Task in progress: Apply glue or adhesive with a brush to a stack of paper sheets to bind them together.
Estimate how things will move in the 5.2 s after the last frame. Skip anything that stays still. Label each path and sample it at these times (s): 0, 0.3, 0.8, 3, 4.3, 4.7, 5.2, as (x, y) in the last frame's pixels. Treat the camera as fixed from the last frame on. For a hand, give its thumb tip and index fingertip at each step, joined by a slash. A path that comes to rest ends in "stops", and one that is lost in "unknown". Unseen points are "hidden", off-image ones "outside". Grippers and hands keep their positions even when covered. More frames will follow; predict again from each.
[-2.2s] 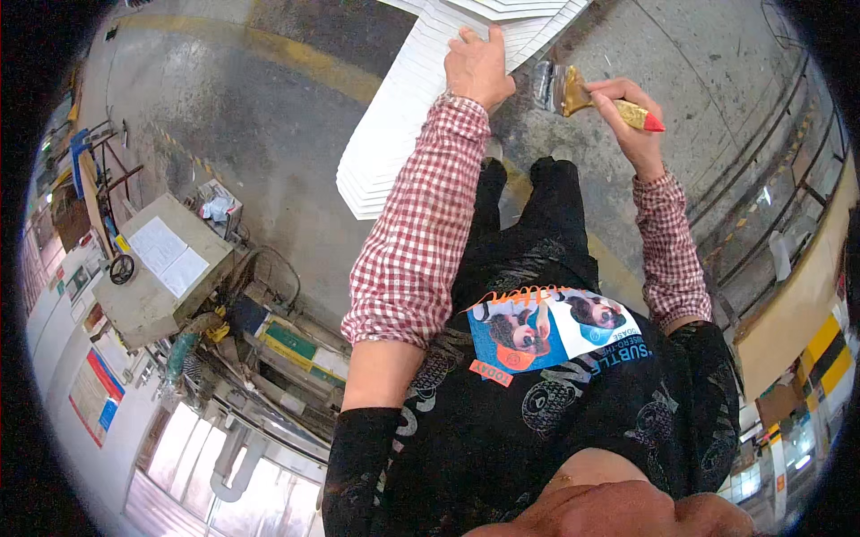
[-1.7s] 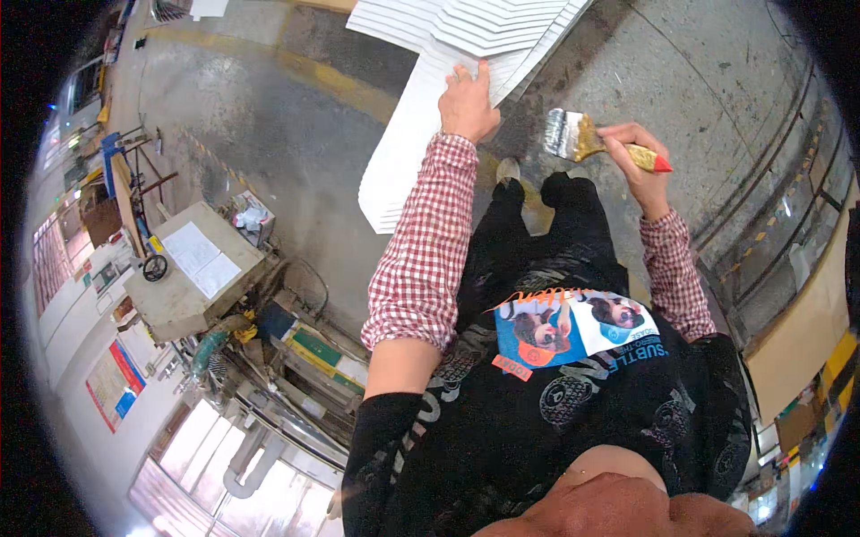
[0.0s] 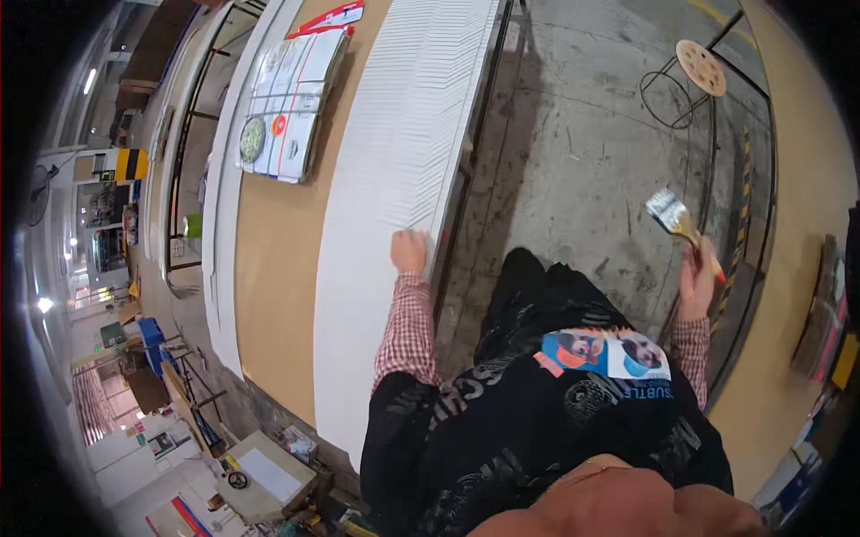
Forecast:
wide glue brush with red-tipped yellow handle: (685, 228) (615, 78) outside hidden outside stops
left hand: (417, 235)/(407, 234) (399, 184)/(393, 187) (483, 17)/(467, 2) (493, 17)/(467, 9) (482, 7)/(479, 4) stops
right hand: (703, 240)/(698, 233) (650, 74)/(632, 73) outside outside outside stops

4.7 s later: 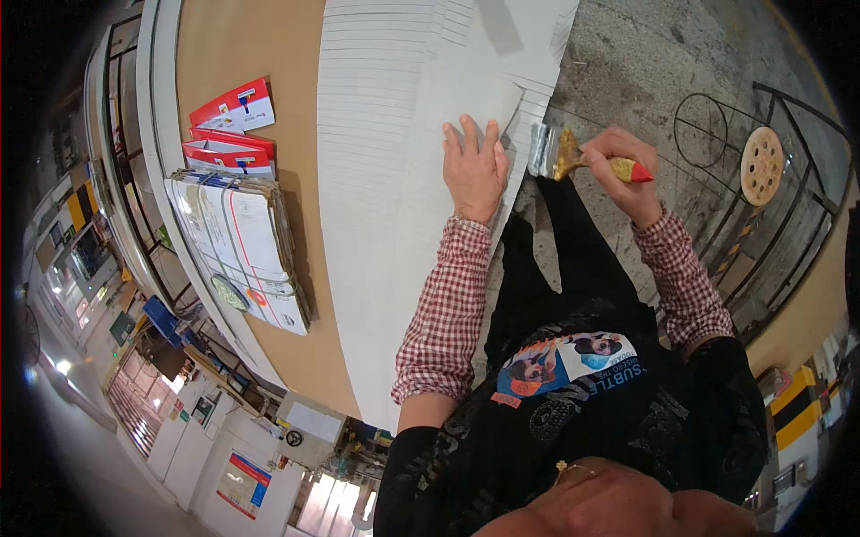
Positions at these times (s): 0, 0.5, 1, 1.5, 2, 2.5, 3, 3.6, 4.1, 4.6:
wide glue brush with red-tipped yellow handle: (580, 157) (583, 135) (596, 110) (599, 147) (575, 180) (574, 203) (553, 223) (551, 234) (534, 249) (529, 276)
left hand: (496, 143)/(492, 120) (493, 144)/(491, 122) (493, 144)/(490, 121) (512, 166)/(482, 136) (493, 167)/(485, 142) (508, 190)/(475, 158) (481, 207)/(469, 181) (487, 242)/(450, 217) (470, 235)/(456, 213) (477, 269)/(443, 247)
right hand: (595, 150)/(597, 152) (599, 135)/(599, 136) (610, 113)/(608, 117) (615, 156)/(613, 156) (583, 189)/(583, 187) (586, 215)/(585, 213) (561, 235)/(562, 230) (560, 247)/(561, 245) (539, 260)/(543, 258) (536, 288)/(538, 286)

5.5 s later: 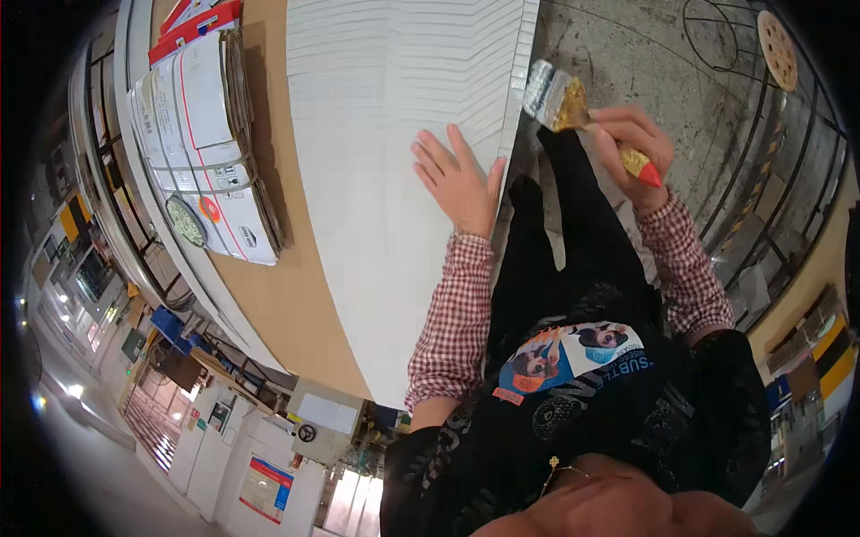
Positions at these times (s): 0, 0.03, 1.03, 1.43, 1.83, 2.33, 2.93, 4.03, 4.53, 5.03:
wide glue brush with red-tipped yellow handle: (586, 115) (585, 112) (558, 173) (554, 199) (545, 231) (539, 245) (529, 254) (512, 282) (520, 299) (512, 308)
left hand: (503, 150)/(453, 118) (501, 153)/(451, 121) (488, 205)/(448, 177) (471, 198)/(455, 172) (483, 229)/(441, 209) (466, 227)/(449, 205) (474, 255)/(446, 236) (459, 264)/(445, 247) (473, 271)/(443, 255) (457, 277)/(442, 261)
right hand: (594, 134)/(597, 129) (593, 131)/(596, 126) (566, 189)/(569, 184) (558, 213)/(562, 209) (553, 241)/(555, 236) (543, 255)/(547, 250) (532, 266)/(536, 263) (519, 289)/(522, 285) (525, 304)/(527, 300) (514, 309)/(516, 304)

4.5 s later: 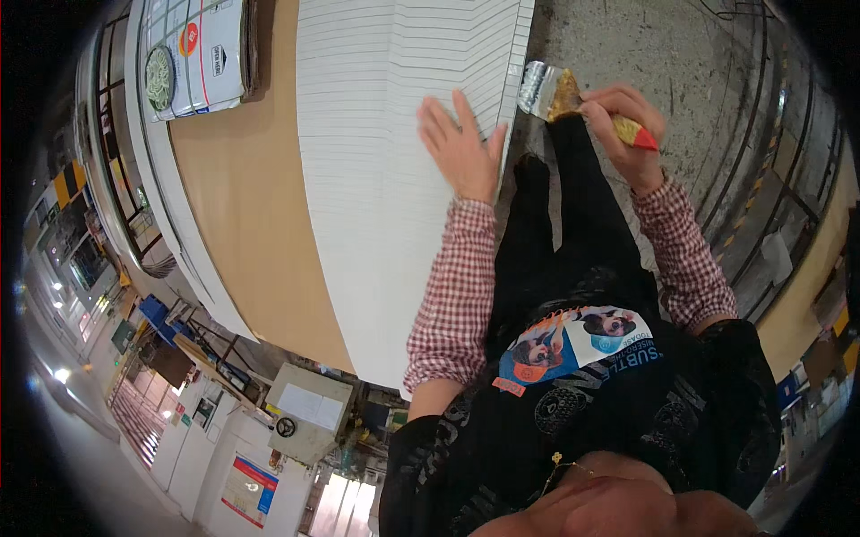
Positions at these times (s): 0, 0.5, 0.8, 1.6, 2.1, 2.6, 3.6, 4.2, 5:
wide glue brush with red-tipped yellow handle: (580, 103) (568, 131) (565, 134) (582, 157) (567, 162) (574, 169) (561, 193) (560, 232) outside
left hand: (500, 123)/(459, 97) (477, 135)/(457, 111) (484, 134)/(459, 110) (477, 163)/(457, 139) (478, 156)/(461, 135) (489, 188)/(458, 167) (484, 205)/(457, 184) (479, 201)/(457, 180) (467, 239)/(439, 216)
right hand: (589, 108)/(589, 107) (572, 131)/(573, 126) (568, 139)/(570, 134) (595, 164)/(592, 163) (578, 161)/(575, 160) (584, 174)/(583, 173) (567, 200)/(567, 197) (565, 233)/(570, 233) unknown

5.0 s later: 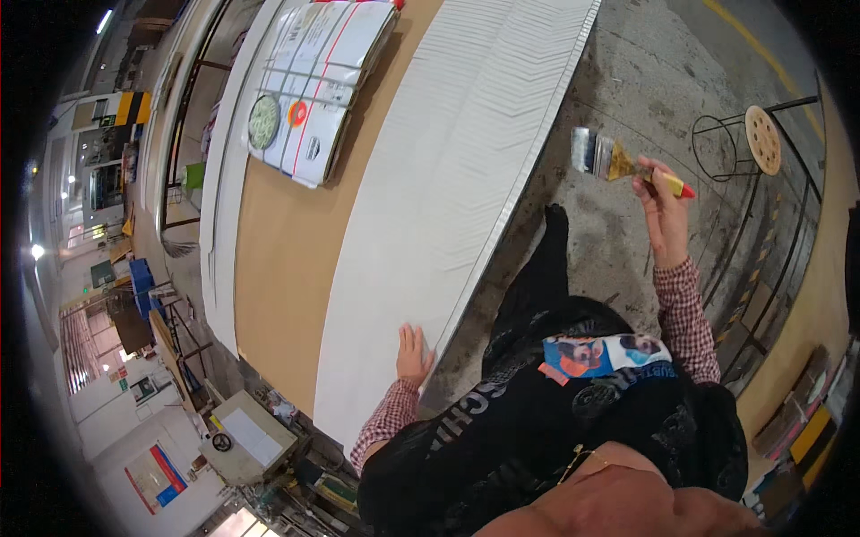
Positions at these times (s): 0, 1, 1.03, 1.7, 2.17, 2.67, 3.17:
wide glue brush with red-tipped yellow handle: (629, 165) outside outside outside outside outside (369, 165)
left hand: (432, 347)/(417, 325) (538, 301)/(515, 309) (541, 300)/(517, 309) (552, 276)/(534, 288) (589, 292)/(569, 306) (594, 286)/(578, 304) (566, 389)/(559, 397)
right hand: (658, 168)/(648, 159) outside outside outside outside unknown

